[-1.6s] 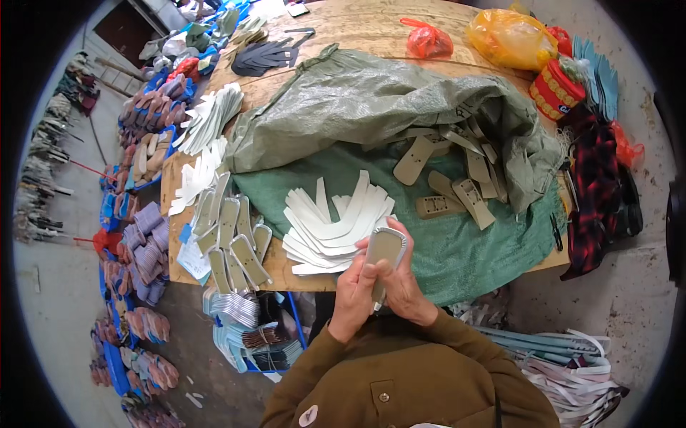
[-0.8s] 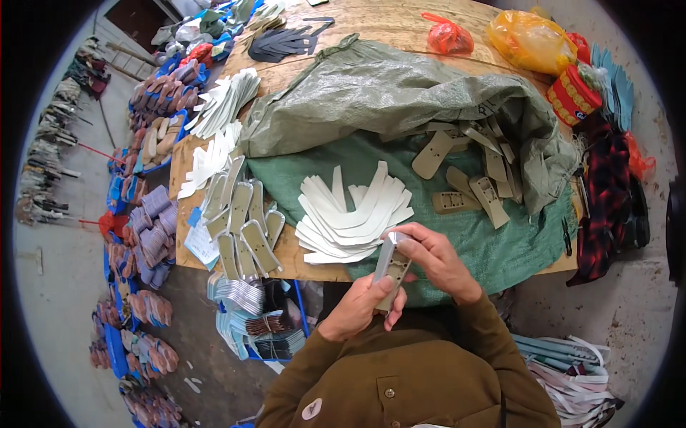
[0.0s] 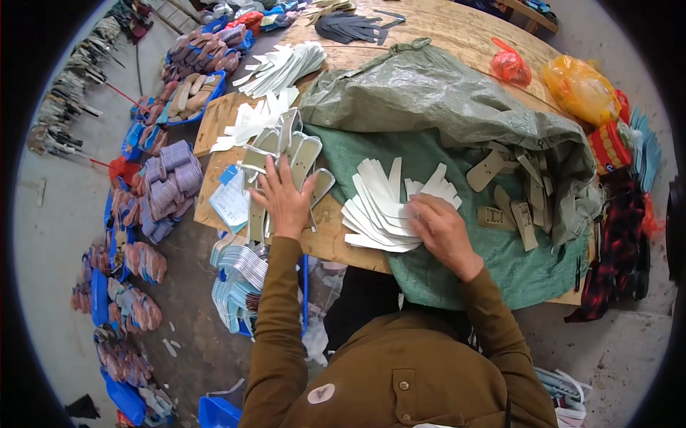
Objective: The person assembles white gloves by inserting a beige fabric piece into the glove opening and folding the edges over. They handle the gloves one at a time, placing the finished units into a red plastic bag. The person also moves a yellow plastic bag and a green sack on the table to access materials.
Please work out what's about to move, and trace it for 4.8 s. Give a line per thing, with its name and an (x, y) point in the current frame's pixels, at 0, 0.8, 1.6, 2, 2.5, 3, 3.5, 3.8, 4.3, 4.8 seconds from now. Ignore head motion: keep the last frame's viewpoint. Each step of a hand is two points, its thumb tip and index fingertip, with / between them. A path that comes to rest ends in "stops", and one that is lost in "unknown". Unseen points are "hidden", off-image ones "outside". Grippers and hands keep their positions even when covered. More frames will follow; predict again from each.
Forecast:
beige insole piece: (537, 200) (537, 200) (537, 200) (538, 198) (537, 202) (535, 217) (530, 234) (517, 248) (479, 249) (478, 249)
white V-shaped strip: (394, 213) (408, 244) (424, 251) (434, 256) (424, 249) (423, 249) (424, 247) (427, 238) (432, 250) (434, 250)
left hand: (317, 181)/(284, 160) (410, 247)/(425, 245) (409, 239)/(429, 234) (416, 239)/(439, 239) (408, 235)/(429, 233) (408, 235)/(428, 233) (405, 233)/(426, 229) (406, 219)/(428, 212) (422, 238)/(444, 232) (423, 241)/(446, 234)
right hand: (418, 223)/(417, 211) (428, 264)/(428, 253) (530, 220)/(538, 211) (529, 202)/(543, 201) (525, 215)/(539, 206) (529, 227)/(532, 222) (515, 237)/(519, 228) (499, 257)/(503, 248) (457, 263)/(463, 246) (457, 263)/(465, 248)

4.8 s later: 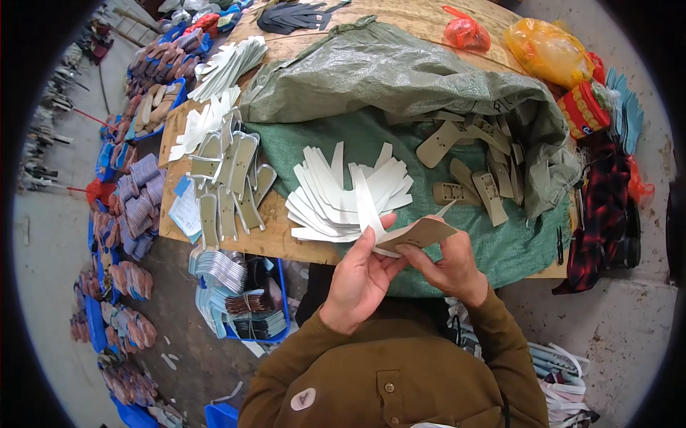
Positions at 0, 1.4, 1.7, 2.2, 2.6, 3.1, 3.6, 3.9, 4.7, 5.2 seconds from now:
beige insole piece: (418, 234) (388, 251) (394, 256) (385, 255) (393, 256) (387, 266) (387, 258) (405, 237) (368, 272) (378, 259)
white V-shaped strip: (378, 238) (414, 240) (414, 248) (404, 251) (377, 291) (376, 297) (373, 291) (392, 271) (381, 241) (379, 237)
left hand: (365, 229)/(393, 218) (332, 240)/(337, 214) (369, 252)/(375, 245) (359, 244)/(361, 246) (355, 233)/(378, 221) (380, 228)/(402, 234) (375, 223)/(380, 239) (387, 251)/(376, 257) (382, 273)/(373, 254) (371, 252)/(372, 242)
right hand: (406, 249)/(411, 232) (397, 263)/(399, 257) (400, 264)/(404, 259) (397, 264)/(400, 261) (392, 274)/(390, 250) (388, 282)/(389, 262) (385, 273)/(386, 253) (403, 256)/(402, 231) (390, 235)/(377, 228) (398, 241)/(387, 235)

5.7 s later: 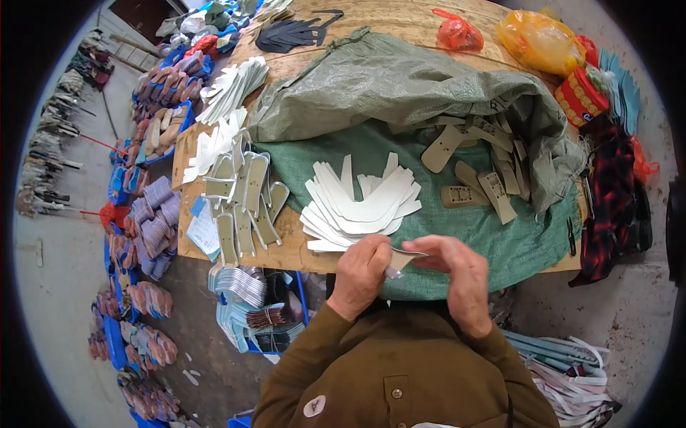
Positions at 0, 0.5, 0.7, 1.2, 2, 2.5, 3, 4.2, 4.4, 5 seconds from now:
beige insole piece: (399, 260) (398, 277) (401, 271) (386, 249) (423, 289) (428, 282) (408, 268) (381, 253) (268, 178) (240, 178)
white V-shaped strip: (399, 250) (396, 312) (400, 300) (401, 283) (448, 259) (446, 252) (415, 234) (386, 222) (268, 158) (243, 153)
white V-shaped strip: (360, 212) (360, 212) (360, 212) (360, 212) (360, 212) (360, 212) (360, 212) (360, 212) (360, 212) (356, 226)
left hand: (388, 258)/(388, 246) (409, 278)/(411, 262) (408, 267)/(404, 257) (363, 224)/(387, 220) (408, 264)/(432, 301) (415, 258)/(438, 285) (394, 251)/(416, 271) (359, 245)/(392, 265) (274, 190)/(273, 184) (360, 235)/(380, 228)
right hand: (449, 240)/(420, 241) (411, 241)/(414, 257) (412, 230)/(412, 248) (397, 252)/(400, 239) (425, 283)/(416, 260) (458, 251)/(414, 246) (429, 239)/(421, 195) (387, 254)/(382, 215) (393, 218)/(389, 190) (380, 246)/(373, 233)

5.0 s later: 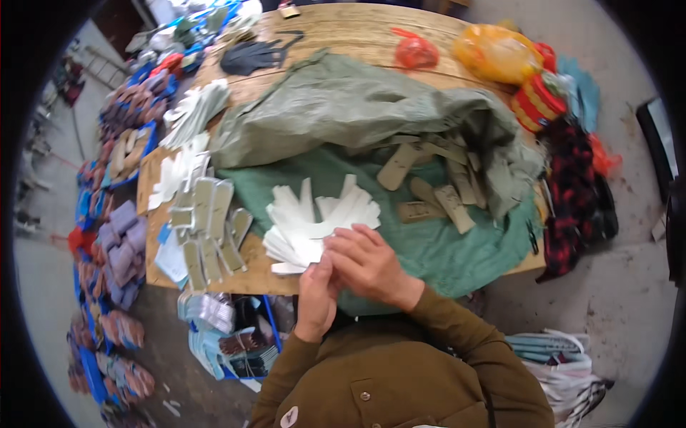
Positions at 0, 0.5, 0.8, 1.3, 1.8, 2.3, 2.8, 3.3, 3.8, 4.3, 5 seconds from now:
beige insole piece: (454, 209) (459, 205) (474, 215) (461, 218) (442, 221) (381, 248) (378, 249) (373, 265) (376, 277) (370, 274) (364, 283)
white V-shaped strip: (316, 248) (347, 263) (347, 268) (250, 156) (354, 253) (341, 256) (342, 256) (344, 256) (362, 257) (362, 258) (351, 309)
left hand: (321, 256)/(340, 248) (338, 260)/(352, 246) (327, 258)/(348, 247) (226, 157)/(244, 138) (327, 241)/(351, 221) (335, 251)/(356, 232) (334, 252)/(357, 234) (328, 243)/(344, 228) (347, 274)/(344, 276) (347, 280)/(351, 263) (359, 255)/(365, 261)
right hand: (341, 266)/(333, 253) (468, 221)/(469, 203) (487, 232)/(489, 225) (443, 240)/(445, 232) (428, 240)/(430, 219) (375, 263)/(376, 242) (372, 264)/(373, 241) (374, 272)/(372, 254) (384, 278)/(376, 262) (376, 278)/(374, 263) (362, 300)/(359, 280)

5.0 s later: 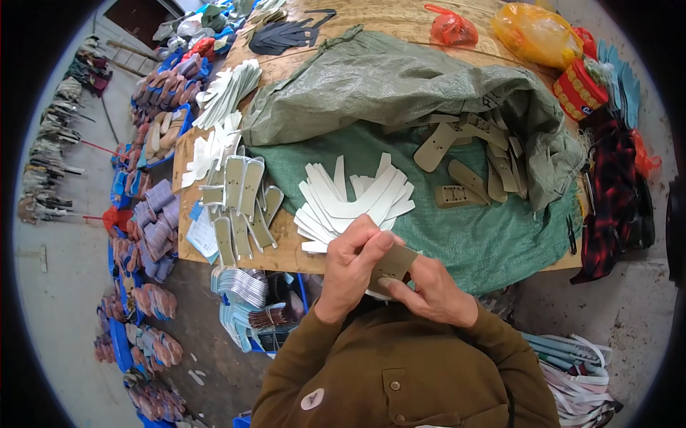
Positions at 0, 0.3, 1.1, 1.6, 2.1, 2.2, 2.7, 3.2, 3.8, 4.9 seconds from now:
beige insole piece: (391, 269) (401, 259) (377, 283) (390, 269) (395, 259) (389, 252) (390, 281) (380, 255) (403, 311) (403, 248)
white V-shaped strip: (375, 294) (383, 292) (384, 253) (386, 246) (392, 246) (390, 241) (395, 316) (389, 292) (440, 313) (421, 213)
left hand: (388, 238)/(394, 245) (377, 249)/(382, 264) (377, 276)/(375, 266) (384, 264)/(377, 260) (383, 257)/(385, 243) (375, 253)/(377, 238) (397, 283)/(399, 270) (353, 222)/(368, 233) (396, 307)/(386, 315) (384, 243)/(403, 267)
right hand: (388, 285)/(388, 264) (399, 279)/(395, 258) (394, 247)/(383, 242) (399, 248)/(393, 243) (432, 248)/(416, 241) (461, 241)/(437, 231) (401, 239)/(398, 251) (380, 257)/(389, 258) (404, 297)/(401, 283) (404, 244)/(406, 206)

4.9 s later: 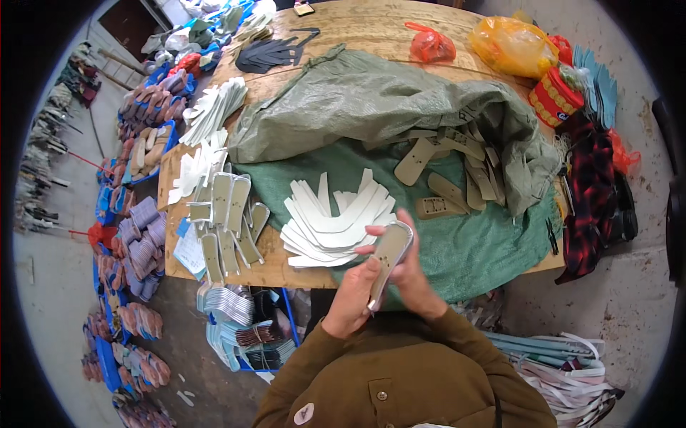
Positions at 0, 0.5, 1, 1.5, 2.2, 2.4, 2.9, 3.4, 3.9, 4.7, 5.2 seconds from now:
beige insole piece: (388, 259) (388, 277) (379, 272) (380, 282) (218, 192) (216, 176) (220, 166) stops
white V-shaped strip: (404, 225) (411, 265) (399, 255) (387, 251) (222, 172) (221, 152) (221, 141) stops
yellow plastic bag: (512, 46) (512, 46) (512, 46) (512, 46) (512, 46) (512, 46) (512, 46) (516, 46) (509, 59) (498, 72) (501, 77)
left hand: (370, 255)/(389, 277) (384, 294)/(377, 266) (387, 288)/(377, 274) (371, 271)/(398, 293) (237, 200)/(213, 182) (242, 206)/(216, 184) (249, 202)/(223, 180) (392, 275)/(384, 247) (379, 280)/(379, 254) (377, 281)/(376, 255) (376, 280)/(373, 252)
right hand: (389, 254)/(390, 219) (403, 246)/(391, 260) (391, 243)/(382, 252) (380, 266)/(378, 266) (391, 228)/(378, 217) (443, 224)/(433, 221) (506, 219)/(496, 217) (528, 46)/(548, 46) (497, 63)/(498, 66) (496, 59)/(495, 58) (518, 55)/(520, 48)

